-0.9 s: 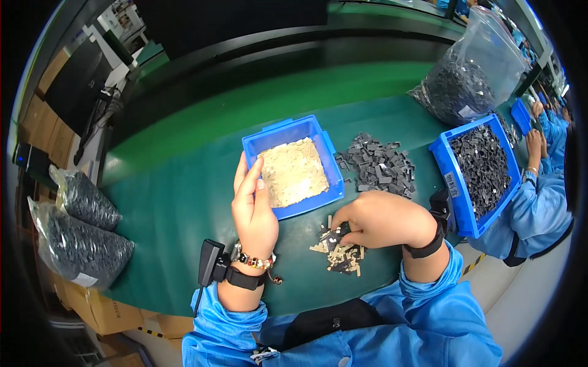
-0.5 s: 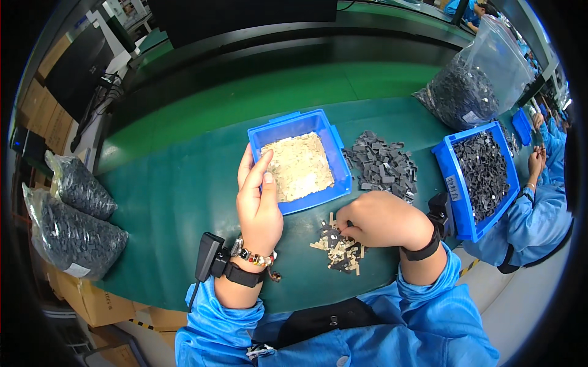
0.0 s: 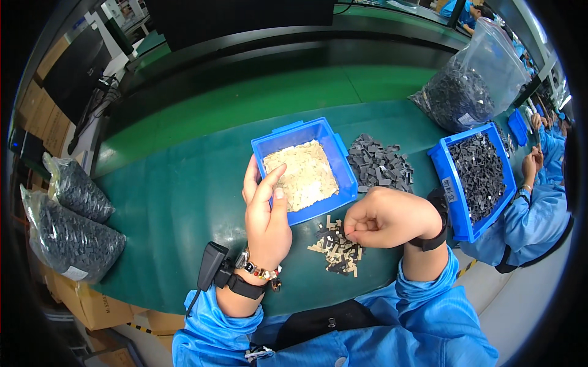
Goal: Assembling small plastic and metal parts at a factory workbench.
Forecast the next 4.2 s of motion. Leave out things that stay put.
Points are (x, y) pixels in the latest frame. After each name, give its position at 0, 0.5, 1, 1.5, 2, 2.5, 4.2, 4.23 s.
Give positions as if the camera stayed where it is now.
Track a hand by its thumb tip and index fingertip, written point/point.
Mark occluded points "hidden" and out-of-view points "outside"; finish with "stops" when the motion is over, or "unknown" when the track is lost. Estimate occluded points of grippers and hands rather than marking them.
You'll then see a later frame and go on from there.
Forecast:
tiny beige-backed strip: (347, 238) (333, 227) (317, 215) (307, 221) (332, 238) (315, 223) (304, 211) (304, 211)
left hand: (278, 192)/(282, 165) (295, 223)/(295, 202) (312, 240)/(305, 222) (300, 230)/(300, 223) (304, 217)/(307, 213) (294, 221)/(307, 218) (299, 216)/(301, 214) (298, 215)/(300, 215)
right hand: (353, 238)/(358, 238) (339, 235)/(340, 236) (323, 218)/(325, 222) (315, 224)/(316, 228) (340, 238)/(332, 233) (319, 216)/(318, 229) (316, 219)/(309, 209) (316, 219)/(309, 210)

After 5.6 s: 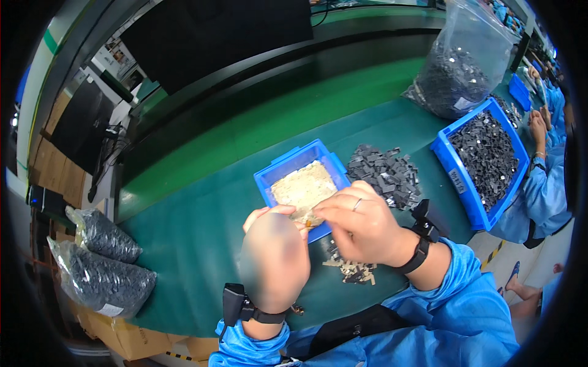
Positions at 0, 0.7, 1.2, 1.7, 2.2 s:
tiny beige-backed strip: (310, 218) hidden hidden hidden (295, 228)
left hand: (303, 231)/(300, 232) (290, 232)/(286, 229) (290, 234)/(288, 231) (294, 234)/(296, 231) (295, 236)/(296, 229)
right hand: (326, 223)/(320, 215) (303, 239)/(307, 238) (303, 238)/(304, 237) (309, 233)/(308, 237) (312, 235)/(312, 239)

